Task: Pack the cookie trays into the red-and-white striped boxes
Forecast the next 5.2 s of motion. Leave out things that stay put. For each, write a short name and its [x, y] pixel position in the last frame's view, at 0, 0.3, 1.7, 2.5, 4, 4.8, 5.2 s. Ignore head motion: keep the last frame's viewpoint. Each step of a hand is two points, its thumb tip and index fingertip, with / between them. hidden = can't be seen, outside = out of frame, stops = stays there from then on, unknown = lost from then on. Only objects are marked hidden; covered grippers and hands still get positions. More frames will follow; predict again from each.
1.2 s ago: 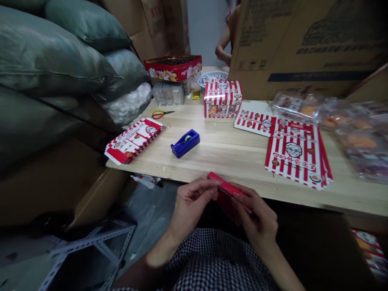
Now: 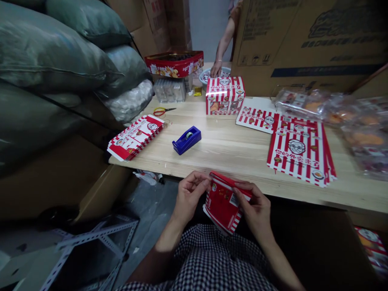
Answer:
red-and-white striped box: [225, 203] [221, 206] [219, 210] [222, 216] [226, 211] stops
left hand: [208, 183]/[209, 182] [218, 189]/[220, 194] [215, 196]/[214, 200] [229, 186]/[224, 167] [225, 184]/[226, 173] [214, 178]/[213, 180] [212, 179]/[213, 183]
right hand: [236, 190]/[235, 188] [226, 198]/[222, 192] [225, 202]/[216, 194] [235, 186]/[229, 183] [239, 188]/[232, 178] [239, 193]/[229, 184] [240, 202]/[229, 189]

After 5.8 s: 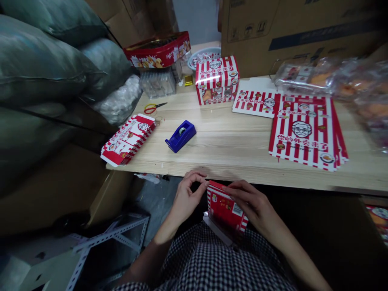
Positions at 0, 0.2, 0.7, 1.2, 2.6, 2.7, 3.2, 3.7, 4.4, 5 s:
red-and-white striped box: [226, 212] [225, 210] [223, 208] [225, 207] [227, 160] [228, 159] [226, 155] stops
clear wrapped cookie tray: [378, 123] [378, 123] [378, 123] [378, 123] [378, 123] [378, 123] [378, 123] [378, 123] outside outside
left hand: [208, 181]/[207, 185] [210, 183]/[208, 181] [211, 185]/[213, 181] [213, 182]/[216, 182] [206, 157]/[202, 150] [207, 157]/[203, 149] [230, 180]/[231, 155] [239, 175]/[239, 145] [230, 160]/[235, 140] [238, 163]/[237, 145]
right hand: [234, 197]/[221, 190] [235, 189]/[222, 185] [233, 191]/[224, 180] [242, 193]/[233, 183] [253, 164]/[259, 150] [251, 164]/[261, 149] [246, 162]/[253, 143] [246, 156]/[252, 139] [387, 129]/outside outside

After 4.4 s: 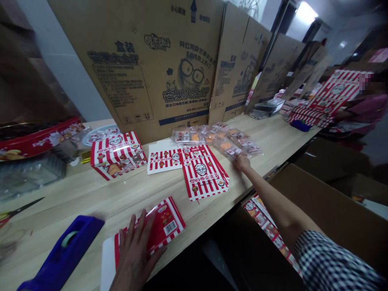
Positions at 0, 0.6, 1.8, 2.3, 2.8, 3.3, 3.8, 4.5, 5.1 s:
red-and-white striped box: [149, 233] [138, 246] [150, 251] [152, 257] [153, 253] [152, 254] [154, 256] [150, 256] [135, 233]
clear wrapped cookie tray: [230, 149] [229, 139] outside outside outside outside outside outside hidden
left hand: [157, 238]/[152, 214] [155, 249]/[148, 225] outside outside outside outside outside outside/[105, 283] [87, 281]/[37, 264]
right hand: [231, 157]/[233, 154] [240, 148]/[244, 154] [166, 267]/[130, 240] [166, 272]/[131, 248] [168, 271]/[134, 248] [164, 273]/[133, 248] [167, 272]/[134, 249] [159, 279]/[133, 245] [132, 274]/[155, 207]

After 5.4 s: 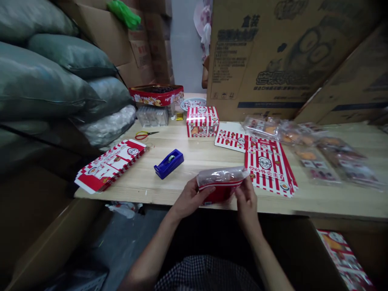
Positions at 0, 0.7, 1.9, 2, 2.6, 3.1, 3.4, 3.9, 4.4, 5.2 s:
red-and-white striped box: [221, 187] [221, 190] [223, 191] [222, 192] [215, 212] [217, 229] [213, 240] [213, 244] [211, 245] [214, 242]
left hand: [216, 189]/[218, 179] [205, 176]/[212, 170] [211, 177]/[218, 168] [211, 177]/[219, 171] [218, 200]/[224, 190] [209, 207]/[213, 201] [201, 213]/[205, 205] [198, 215]/[208, 210] [204, 216]/[210, 210] [211, 211]/[215, 210]
right hand: [232, 186]/[240, 169] [237, 179]/[241, 180] [242, 184]/[237, 173] [243, 182]/[239, 174] [235, 189]/[235, 190] [233, 198]/[227, 195] [226, 214]/[224, 205] [226, 218]/[218, 212] [222, 219]/[217, 213] [222, 212]/[219, 210]

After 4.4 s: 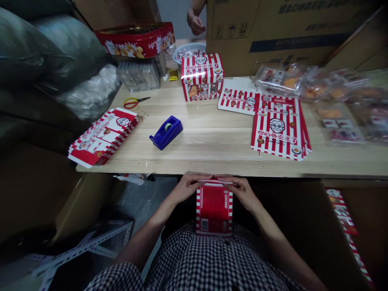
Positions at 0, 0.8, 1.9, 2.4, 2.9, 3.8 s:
left hand: [206, 183]/[213, 177] [214, 178]/[218, 177] [205, 184]/[210, 182] [204, 187]/[211, 184] [207, 187]/[208, 189] [152, 136]/[152, 140]
right hand: [225, 185]/[220, 179] [226, 179]/[222, 177] [233, 188]/[228, 186] [231, 187]/[225, 185] [230, 190]/[224, 187] [225, 189]/[225, 190]

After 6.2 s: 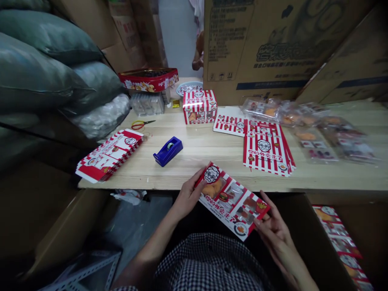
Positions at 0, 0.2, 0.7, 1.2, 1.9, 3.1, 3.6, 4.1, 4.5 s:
red-and-white striped box: [232, 201] [242, 204] [249, 208] [243, 221] [235, 247] [241, 238] [243, 238] [248, 244] [246, 242]
left hand: [207, 182]/[209, 166] [217, 187]/[219, 173] [224, 189]/[224, 172] [230, 196]/[237, 191] [240, 217]/[251, 207] [242, 214]/[252, 210] [251, 217]/[257, 215] [255, 221]/[262, 215] [251, 217]/[263, 215]
right hand: [259, 216]/[262, 193] [272, 214]/[276, 197] [282, 216]/[281, 200] [273, 212]/[272, 198] [247, 216]/[240, 207] [250, 213]/[244, 203] [254, 212]/[247, 203] [257, 215]/[250, 210] [255, 214]/[250, 209]

